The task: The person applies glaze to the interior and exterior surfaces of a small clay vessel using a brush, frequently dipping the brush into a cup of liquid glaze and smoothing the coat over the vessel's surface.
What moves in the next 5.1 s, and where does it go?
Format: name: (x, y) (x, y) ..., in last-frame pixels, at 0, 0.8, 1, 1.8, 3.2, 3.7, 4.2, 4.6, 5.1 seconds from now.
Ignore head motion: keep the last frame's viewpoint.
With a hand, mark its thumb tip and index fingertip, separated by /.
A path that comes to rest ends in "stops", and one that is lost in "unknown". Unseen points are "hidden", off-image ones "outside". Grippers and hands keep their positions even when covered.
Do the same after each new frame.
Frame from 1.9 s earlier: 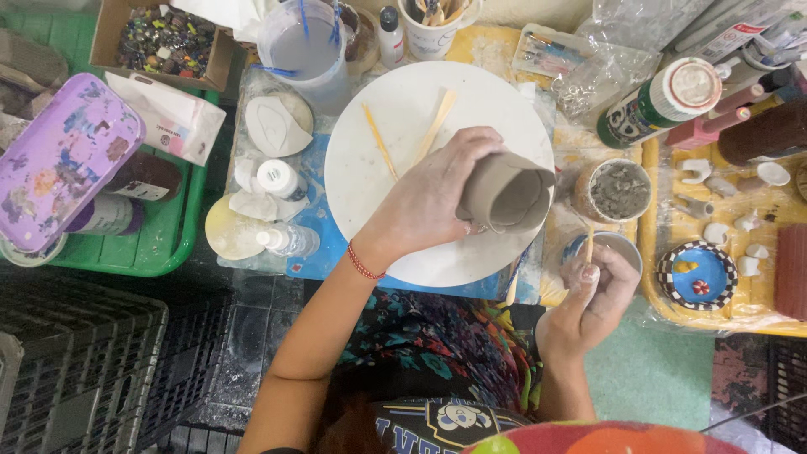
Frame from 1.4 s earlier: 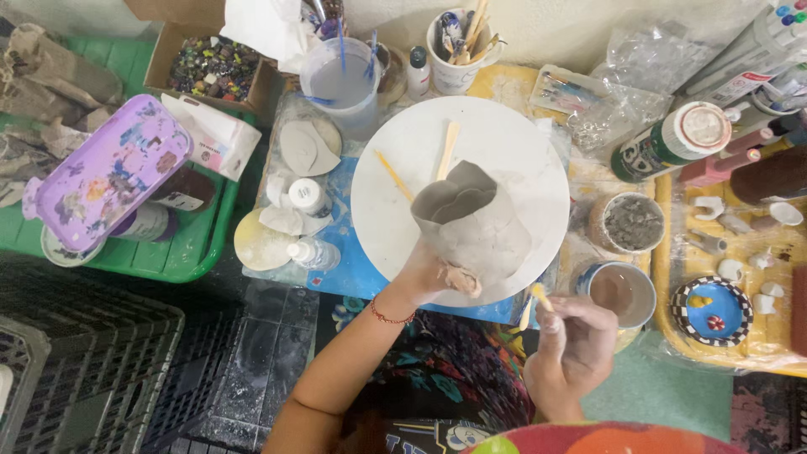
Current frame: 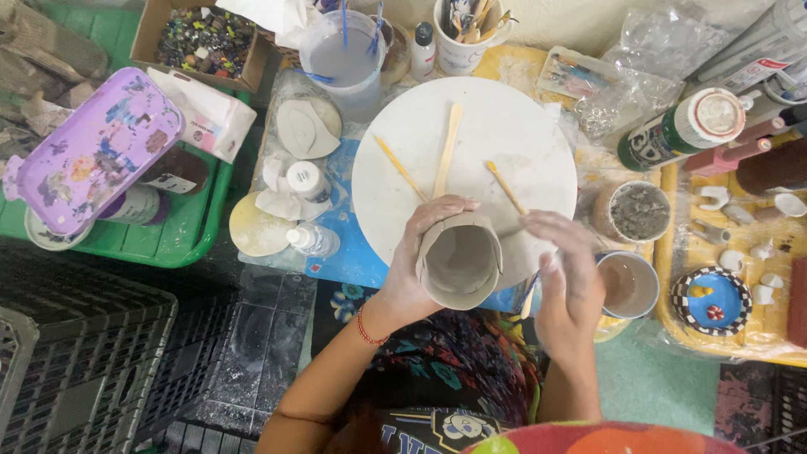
gray clay vessel: (459, 260) (433, 267) (448, 258) (540, 278) (590, 289) (600, 298) (620, 297) (609, 283) (613, 276)
yellow brush-like sculpting tool: (509, 193) (509, 193) (516, 200) (713, 310) (718, 425) (740, 414) (762, 424) (751, 396) (749, 406)
left hand: (492, 283)/(456, 210) (400, 309)/(468, 241) (417, 293)/(479, 204) (520, 305)/(568, 263) (561, 306)/(614, 267) (564, 359)/(631, 267) (580, 350)/(670, 264) (546, 333)/(667, 244) (561, 330)/(697, 230)
right hand: (546, 253)/(532, 224) (544, 241)/(556, 226) (535, 225)/(548, 210) (695, 319)/(705, 317) (695, 414)/(692, 401) (709, 377)/(712, 391) (734, 381)/(736, 389) (724, 361)/(721, 370) (724, 361)/(736, 369)

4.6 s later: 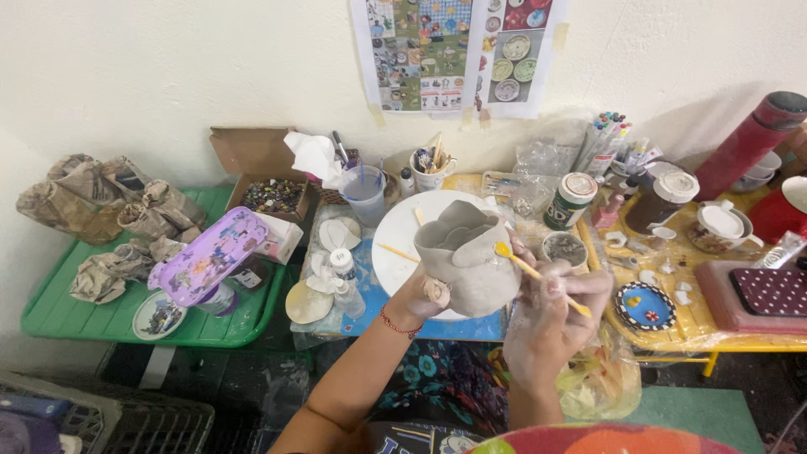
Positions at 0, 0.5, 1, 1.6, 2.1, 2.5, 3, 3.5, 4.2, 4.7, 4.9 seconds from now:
gray clay vessel: (467, 259) (456, 248) (451, 209) (433, 152) (435, 122) (417, 115) (419, 101) (428, 116) (395, 93) (381, 81) (373, 83)
yellow brush-like sculpting tool: (543, 280) (542, 283) (543, 267) (557, 232) (527, 229) (535, 224) (533, 228) (522, 213) (432, 176) (488, 109) (496, 77)
blue cup of brown liquid: (539, 292) (539, 292) (539, 292) (539, 292) (539, 292) (539, 292) (513, 230) (485, 208) (397, 157) stops
left hand: (432, 302)/(498, 226) (429, 288)/(499, 208) (421, 255)/(489, 173) (413, 178)/(435, 121) (427, 161)/(439, 109) (414, 156)/(423, 98) (411, 135)/(422, 93) (418, 149)/(438, 109) (394, 122)/(397, 79) (376, 113)/(371, 61) (366, 121)/(360, 57)
right hand: (559, 283)/(567, 292) (557, 282)/(570, 286) (555, 267)/(564, 277) (556, 230)/(564, 230) (517, 228)/(522, 227) (539, 221)/(540, 214) (508, 244)/(539, 239) (465, 243)/(524, 199) (439, 174)/(450, 169) (472, 104)/(471, 113) (516, 50)/(514, 75)

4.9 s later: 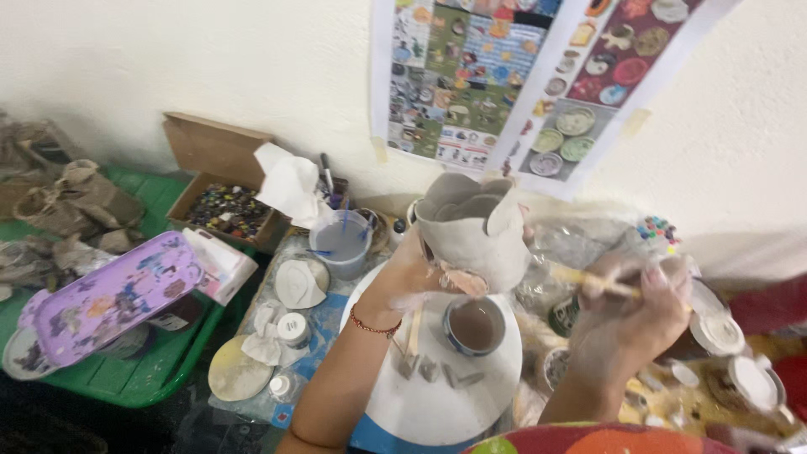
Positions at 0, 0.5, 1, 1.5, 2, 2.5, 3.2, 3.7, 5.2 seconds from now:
gray clay vessel: (473, 235) (459, 250) (453, 252) (450, 249) (447, 251) (448, 248) (447, 247) (442, 240) (450, 219)
yellow brush-like sculpting tool: (618, 288) (574, 281) (521, 301) (521, 287) (520, 284) (521, 288) (514, 287) (511, 289) (480, 309)
left hand: (451, 285)/(467, 192) (444, 324)/(494, 212) (431, 322)/(487, 214) (427, 318)/(486, 214) (428, 319)/(487, 215) (428, 316)/(479, 212) (428, 315)/(478, 211) (413, 293)/(458, 163) (474, 288)/(396, 174)
right hand: (651, 266)/(637, 289) (618, 301)/(601, 279) (523, 300)/(558, 306) (528, 286)/(536, 290) (527, 285)/(540, 284) (527, 291)/(543, 294) (516, 289)/(534, 292) (515, 289)/(530, 287) (474, 320)/(476, 315)

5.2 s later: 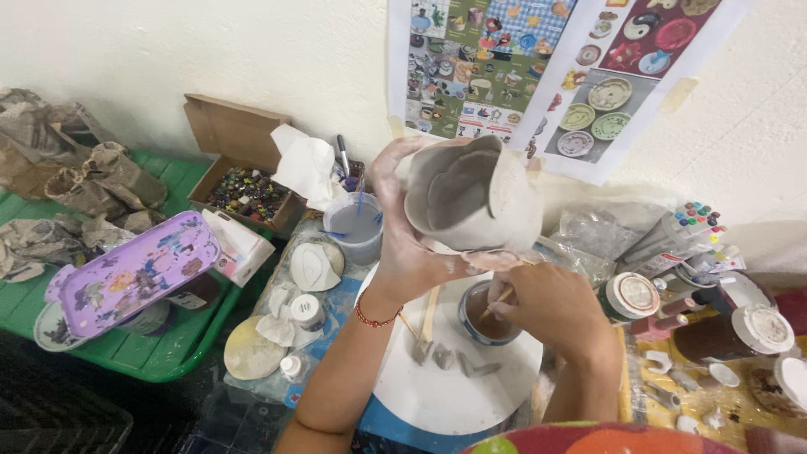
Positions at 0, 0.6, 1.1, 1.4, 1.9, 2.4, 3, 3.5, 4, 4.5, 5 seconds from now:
gray clay vessel: (473, 197) (498, 227) (509, 237) (516, 241) (508, 242) (507, 238) (450, 202) (440, 201) (433, 192) (439, 199) (495, 218)
yellow brush-like sculpting tool: (504, 295) (651, 287) (611, 253) (625, 261) (610, 264) (632, 268) (513, 256) (497, 271) (514, 255) (529, 244) (624, 216)
left hand: (498, 270)/(416, 149) (466, 285)/(462, 216) (478, 290)/(479, 225) (481, 298)/(485, 230) (475, 298)/(482, 229) (487, 295)/(494, 193) (515, 246)/(357, 175) (512, 232)/(342, 176) (492, 225)/(392, 190) (505, 225)/(424, 200) (527, 275)/(435, 193)
right hand: (498, 306)/(501, 302) (691, 296)/(678, 286) (647, 253)/(631, 258) (652, 258)/(649, 259) (646, 262)/(642, 269) (662, 264)/(668, 270) (524, 280)/(529, 264) (508, 287)/(514, 275) (524, 275)/(534, 260) (539, 265)/(560, 247) (618, 241)/(567, 213)

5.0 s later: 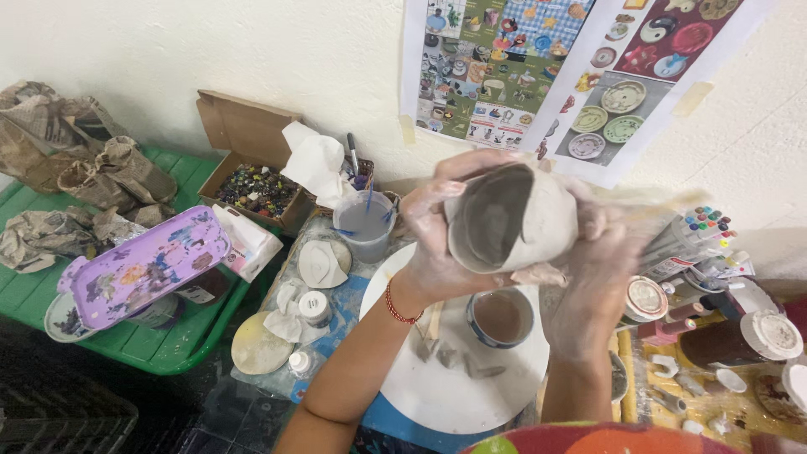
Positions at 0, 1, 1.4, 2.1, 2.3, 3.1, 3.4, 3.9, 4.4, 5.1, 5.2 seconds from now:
gray clay vessel: (511, 217) (524, 211) (479, 235) (500, 238) (522, 250) (522, 242) (524, 247) (491, 205) (517, 173) (545, 206) (543, 206)
yellow brush-like sculpting tool: (641, 219) (664, 226) (567, 221) (601, 213) (626, 212) (613, 200) (622, 209) (556, 329) (613, 335) (598, 261) (607, 263)
left hand: (543, 274)/(456, 189) (503, 258)/(497, 233) (460, 277)/(451, 247) (446, 255)/(467, 239) (444, 279)/(472, 260) (473, 248)/(494, 256) (476, 247)/(501, 245) (457, 204)/(476, 197) (491, 195)/(502, 171) (511, 231)/(530, 212) (510, 230)/(527, 210)
right hand: (633, 245)/(582, 215) (526, 250)/(592, 208) (467, 277)/(533, 212) (497, 273)/(554, 204) (539, 268)/(579, 233) (528, 245)/(580, 224) (573, 227)/(586, 196) (551, 344)/(573, 335) (584, 308)/(592, 293) (593, 263)/(614, 261) (598, 265)/(622, 263)

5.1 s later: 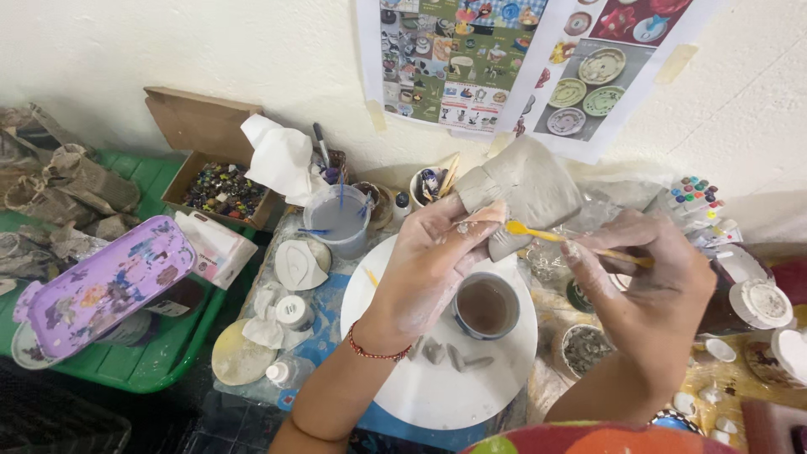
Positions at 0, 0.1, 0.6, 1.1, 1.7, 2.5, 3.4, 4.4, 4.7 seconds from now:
gray clay vessel: (520, 192) (518, 191) (524, 197) (516, 188) (516, 189) (517, 192) (517, 189) (523, 195) (536, 212)
yellow brush-like sculpting tool: (580, 245) (589, 247) (575, 252) (591, 239) (588, 231) (554, 240) (553, 239) (648, 186) (626, 175)
left hand: (485, 221)/(505, 198) (484, 221)/(502, 196) (487, 224)/(504, 202) (488, 219)/(501, 202) (480, 216)/(499, 199) (462, 200)/(481, 208) (463, 197)/(488, 200) (475, 205)/(492, 207) (478, 215)/(503, 213)
right hand: (574, 247)/(596, 244) (580, 250)/(604, 246) (571, 254)/(591, 251) (585, 242)/(607, 236) (580, 227)/(602, 234) (548, 238)/(572, 232) (552, 234)/(570, 234) (660, 176)/(648, 179) (611, 167)/(577, 185)

